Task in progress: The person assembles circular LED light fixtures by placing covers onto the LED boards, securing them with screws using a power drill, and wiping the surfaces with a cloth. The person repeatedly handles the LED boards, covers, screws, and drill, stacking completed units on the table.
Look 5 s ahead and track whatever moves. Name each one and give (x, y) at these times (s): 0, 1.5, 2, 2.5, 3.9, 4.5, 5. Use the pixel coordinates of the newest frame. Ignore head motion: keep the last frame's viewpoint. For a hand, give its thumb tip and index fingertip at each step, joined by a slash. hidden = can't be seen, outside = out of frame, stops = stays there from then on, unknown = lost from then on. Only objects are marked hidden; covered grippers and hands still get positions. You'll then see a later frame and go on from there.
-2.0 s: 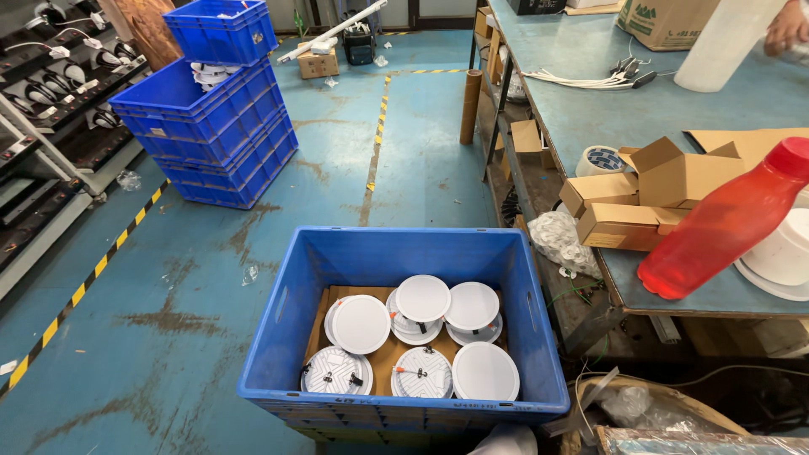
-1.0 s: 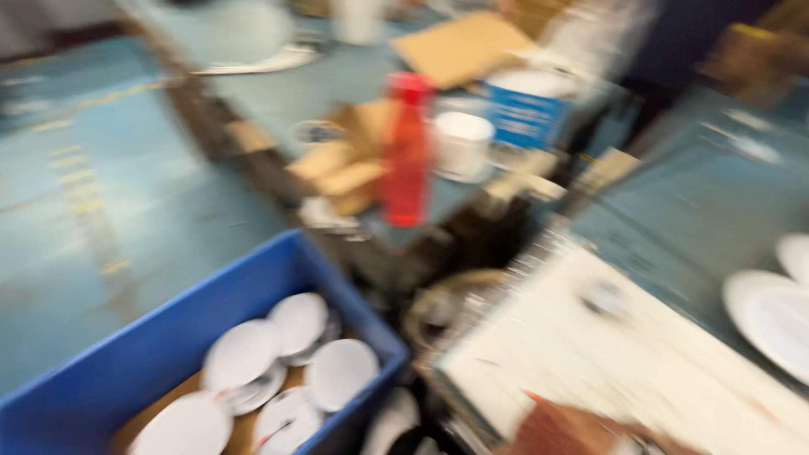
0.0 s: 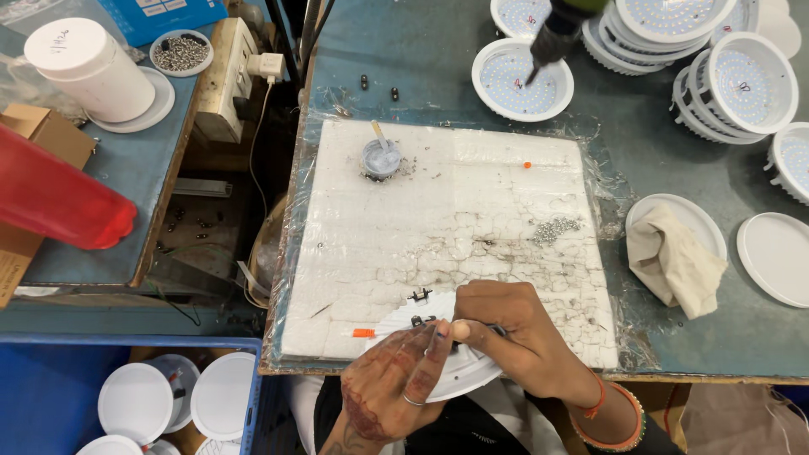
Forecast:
white round LED light fixture: (436, 348) hidden (454, 297) (455, 289) (465, 288) (470, 289) (471, 285)
green hanging electric screwdriver: (564, 23) (564, 23) (564, 23) outside outside outside outside
right hand: (455, 328)/(466, 336) (524, 216)/(516, 207) (511, 100)/(515, 68) (505, 46)/(506, 26) (466, 103)/(465, 63) (508, 80)/(510, 44) outside

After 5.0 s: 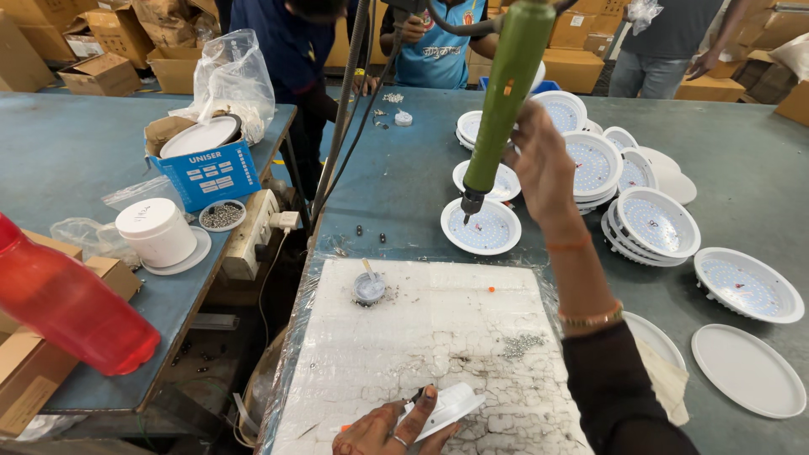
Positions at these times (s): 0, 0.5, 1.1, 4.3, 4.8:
green hanging electric screwdriver: (506, 101) (538, 153) (548, 337) (483, 206) (483, 206)
left hand: (448, 441)/(432, 389) (452, 444)/(434, 394) (465, 453)/(450, 406) unknown
right hand: (545, 117)/(506, 104) (599, 139)/(510, 157) (689, 333)/(579, 330) (543, 219)/(533, 219) (490, 237)/(494, 229)

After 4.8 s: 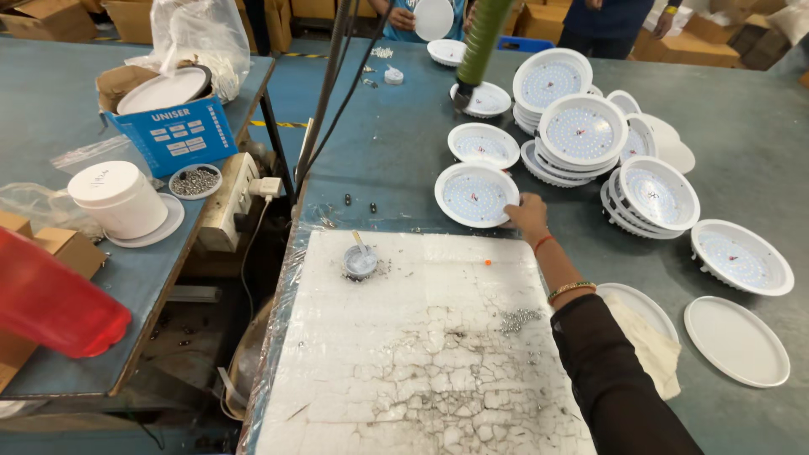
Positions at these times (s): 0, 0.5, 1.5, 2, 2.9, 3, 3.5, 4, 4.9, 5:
white round LED light fixture: (477, 195) (430, 339) (402, 379) (411, 374) (408, 374) (409, 374) (411, 369) (409, 369) (429, 388) (429, 388)
white round diffuser cover: (632, 317) (632, 317) (632, 317) (632, 317) (632, 317) (632, 317) (632, 317) (620, 323) (694, 349) (650, 336)
off-white wiping cloth: (646, 348) (646, 348) (608, 342) (399, 355) (442, 401) (466, 370) (486, 290) (493, 290) stops
right hand: (500, 202)/(505, 194) (457, 290)/(446, 264) (616, 336)/(606, 310) (431, 361)/(393, 339) (461, 398)/(428, 410) (479, 371)/(450, 376) (521, 298)/(508, 273) (608, 355)/(611, 352) (721, 366)/(724, 355) (683, 359)/(679, 340)

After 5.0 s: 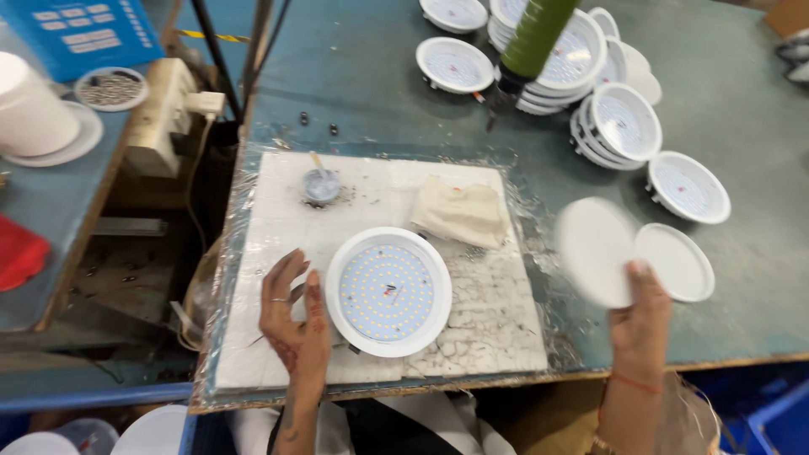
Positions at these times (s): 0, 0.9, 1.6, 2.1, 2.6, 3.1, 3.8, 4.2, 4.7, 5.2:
white round LED light fixture: (388, 292) (388, 292) (406, 276) (403, 284) (399, 279) (399, 275) (406, 281) (396, 289) (416, 298) (413, 305)
white round diffuser cover: (602, 252) (422, 283) (419, 281) (407, 291) (405, 289) (405, 287) (409, 291) (403, 310) (420, 321) (431, 342)
left hand: (322, 271)/(309, 252) (388, 307)/(359, 251) (406, 328)/(336, 230) (389, 354)/(374, 266) (397, 352)/(374, 265) (399, 321)/(369, 274) (388, 272)/(359, 247) (409, 311)/(381, 257) (434, 326)/(406, 255) (411, 355)/(433, 290)
right hand: (629, 269)/(627, 254) (482, 288)/(461, 261) (454, 327)/(464, 271) (437, 352)/(456, 273) (438, 349)/(454, 268) (436, 310)/(452, 263) (446, 299)/(468, 251) (436, 312)/(444, 273) (448, 327)/(440, 279) (444, 299)/(447, 316)

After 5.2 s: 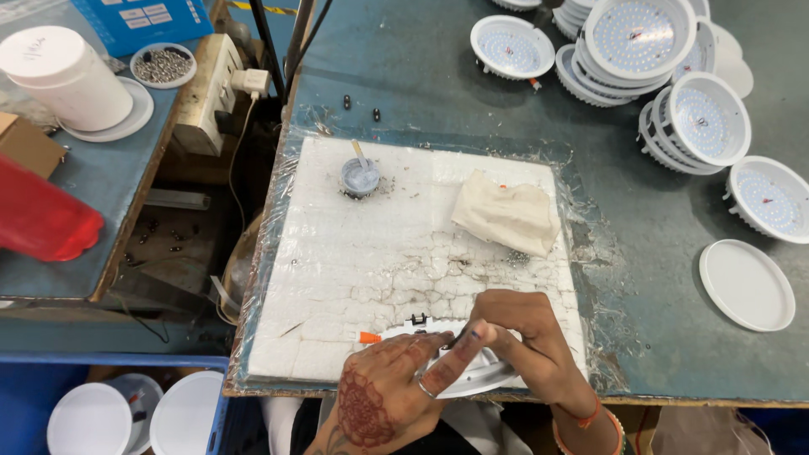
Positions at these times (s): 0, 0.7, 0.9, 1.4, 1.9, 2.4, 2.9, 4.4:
white round LED light fixture: (453, 355) (436, 348) (438, 339) (442, 351) (446, 352) (449, 349) (449, 338) (447, 331)
white round diffuser cover: (465, 378) (447, 366) (447, 350) (456, 366) (457, 364) (462, 361) (459, 349) (457, 342)
green hanging electric screwdriver: (584, 1) (584, 1) (584, 1) (584, 1) (584, 1) (584, 1) (584, 1) outside
left hand: (441, 378)/(472, 317) (428, 369)/(439, 314) (432, 357)/(433, 306) (434, 383)/(445, 339) (434, 387)/(439, 343) (438, 380)/(444, 339) (445, 358)/(449, 319) (445, 356)/(450, 316)
right hand: (483, 327)/(483, 342) (448, 313)/(460, 328) (468, 289)/(457, 300) (533, 204)/(522, 196) (551, 267)/(546, 257) (532, 282)/(533, 275) (497, 163)/(495, 155) (487, 172)/(480, 142)

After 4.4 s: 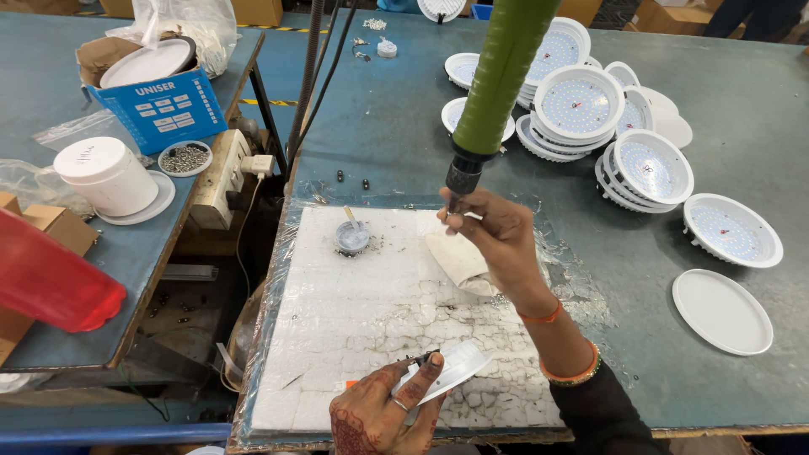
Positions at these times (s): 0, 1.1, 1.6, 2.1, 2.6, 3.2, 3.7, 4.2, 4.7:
white round LED light fixture: (437, 370) (448, 368) (443, 368) (446, 365) (445, 359) (427, 350) (375, 354) (410, 374) (415, 386)
white round diffuser cover: (447, 380) (459, 378) (455, 385) (458, 382) hidden hidden (381, 357) (413, 389) (422, 410)
green hanging electric screwdriver: (501, 76) (601, 194) (586, 272) (578, 286) (500, 279) (500, 287) (418, 68) stops
left hand: (439, 397)/(438, 354) (447, 397)/(451, 350) (450, 397)/(456, 354) (454, 390)/(462, 348) (451, 376)/(469, 338) (456, 370)/(449, 313) (352, 353)/(261, 325) (396, 403)/(341, 338) (433, 424)/(419, 332)
right hand: (455, 220)/(447, 196) (723, 186)/(578, 221) (687, 267)/(592, 289) (673, 287)/(588, 298) (563, 281)/(553, 310) (544, 277)/(524, 300) (483, 317)/(495, 258) (471, 386)/(462, 339) (463, 413)/(437, 355)

